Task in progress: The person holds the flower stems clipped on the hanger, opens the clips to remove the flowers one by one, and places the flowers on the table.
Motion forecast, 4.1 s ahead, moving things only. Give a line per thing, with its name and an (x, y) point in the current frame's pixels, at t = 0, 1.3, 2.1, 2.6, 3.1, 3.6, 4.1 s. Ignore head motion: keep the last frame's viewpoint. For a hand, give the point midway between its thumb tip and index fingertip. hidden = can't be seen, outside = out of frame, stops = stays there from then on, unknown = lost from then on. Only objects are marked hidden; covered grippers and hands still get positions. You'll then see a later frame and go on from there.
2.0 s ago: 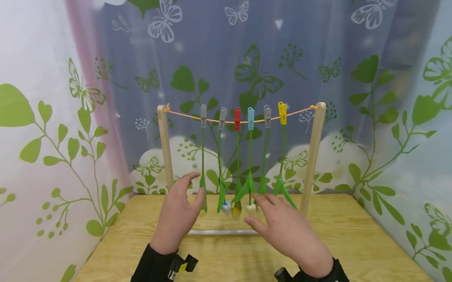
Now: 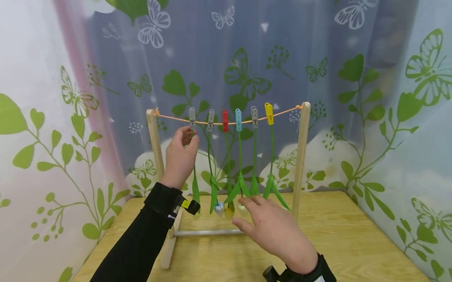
right hand: (235, 206) (233, 210) (235, 209) (234, 206) (238, 198) (231, 185) (224, 154)

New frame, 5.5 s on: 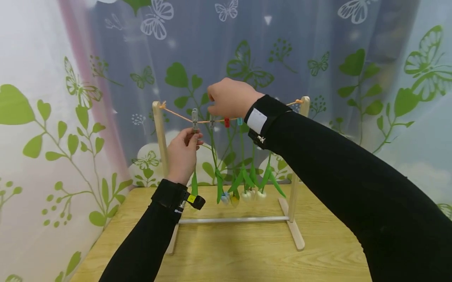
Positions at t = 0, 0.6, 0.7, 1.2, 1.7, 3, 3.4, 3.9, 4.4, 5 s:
pale yellow artificial tulip: (195, 171) (196, 171) (196, 171) (196, 172) (196, 174) (195, 176) (196, 182) stops
left hand: (201, 133) (202, 134) (202, 134) (200, 135) (201, 136) (201, 137) (201, 142) (202, 142) stops
right hand: (211, 109) (197, 116) (196, 117) (196, 121) (196, 122) (195, 119) (196, 118) (199, 115) (202, 105) (216, 117)

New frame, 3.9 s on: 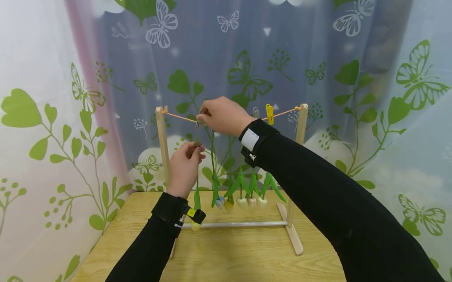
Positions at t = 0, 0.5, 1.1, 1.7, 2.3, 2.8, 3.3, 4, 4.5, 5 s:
pale yellow artificial tulip: (198, 186) (198, 186) (199, 185) (206, 182) (219, 177) (226, 174) (236, 175) (242, 167) (242, 160) (241, 160)
left hand: (203, 146) (204, 148) (207, 147) (210, 142) (213, 144) (206, 145) (201, 152) (197, 160) stops
right hand: (201, 119) (205, 110) (218, 122) (224, 154) (221, 175) (227, 181) (239, 179) (248, 170) (248, 161) (248, 160)

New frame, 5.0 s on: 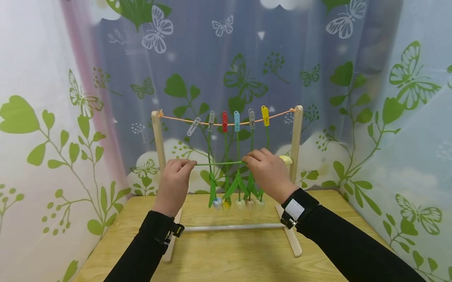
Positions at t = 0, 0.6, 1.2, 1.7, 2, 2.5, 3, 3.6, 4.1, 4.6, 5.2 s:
pale yellow artificial tulip: (237, 162) (237, 163) (237, 167) (237, 170) (238, 171) (239, 176) (238, 181) (239, 181) (238, 182) (238, 186) (238, 188)
left hand: (196, 165) (199, 165) (200, 170) (200, 173) (201, 174) (200, 177) (200, 182) (200, 182) (199, 183) (199, 185) (199, 188)
right hand: (244, 162) (244, 161) (245, 166) (245, 168) (246, 169) (246, 173) (245, 178) (246, 179) (244, 180) (242, 183) (243, 185)

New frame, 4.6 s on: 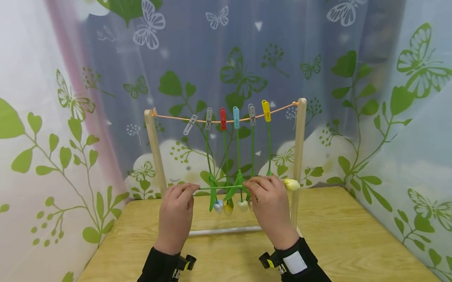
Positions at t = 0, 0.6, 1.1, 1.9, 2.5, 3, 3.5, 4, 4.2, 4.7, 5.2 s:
pale yellow artificial tulip: (239, 186) (240, 189) (240, 190) (240, 193) (241, 197) (241, 201) (240, 203) (240, 206) (240, 206) (240, 209) (240, 211)
left hand: (198, 187) (198, 190) (200, 191) (203, 196) (203, 198) (203, 200) (203, 202) (203, 204) (203, 205) stops
right hand: (244, 183) (245, 186) (244, 187) (245, 192) (246, 193) (245, 197) (245, 198) (244, 202) (244, 203) stops

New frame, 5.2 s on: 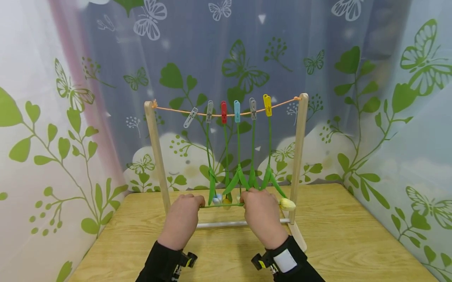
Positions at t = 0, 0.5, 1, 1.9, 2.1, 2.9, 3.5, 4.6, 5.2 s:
pale yellow artificial tulip: (239, 205) (238, 206) (238, 208) (238, 212) (238, 213) (238, 218) (238, 220) (237, 223) (237, 226)
left hand: (202, 202) (201, 203) (202, 205) (203, 209) (204, 210) (204, 214) (204, 216) (204, 220) (205, 222)
right hand: (243, 201) (243, 202) (244, 203) (243, 206) (242, 207) (243, 211) (244, 213) (243, 215) (243, 218)

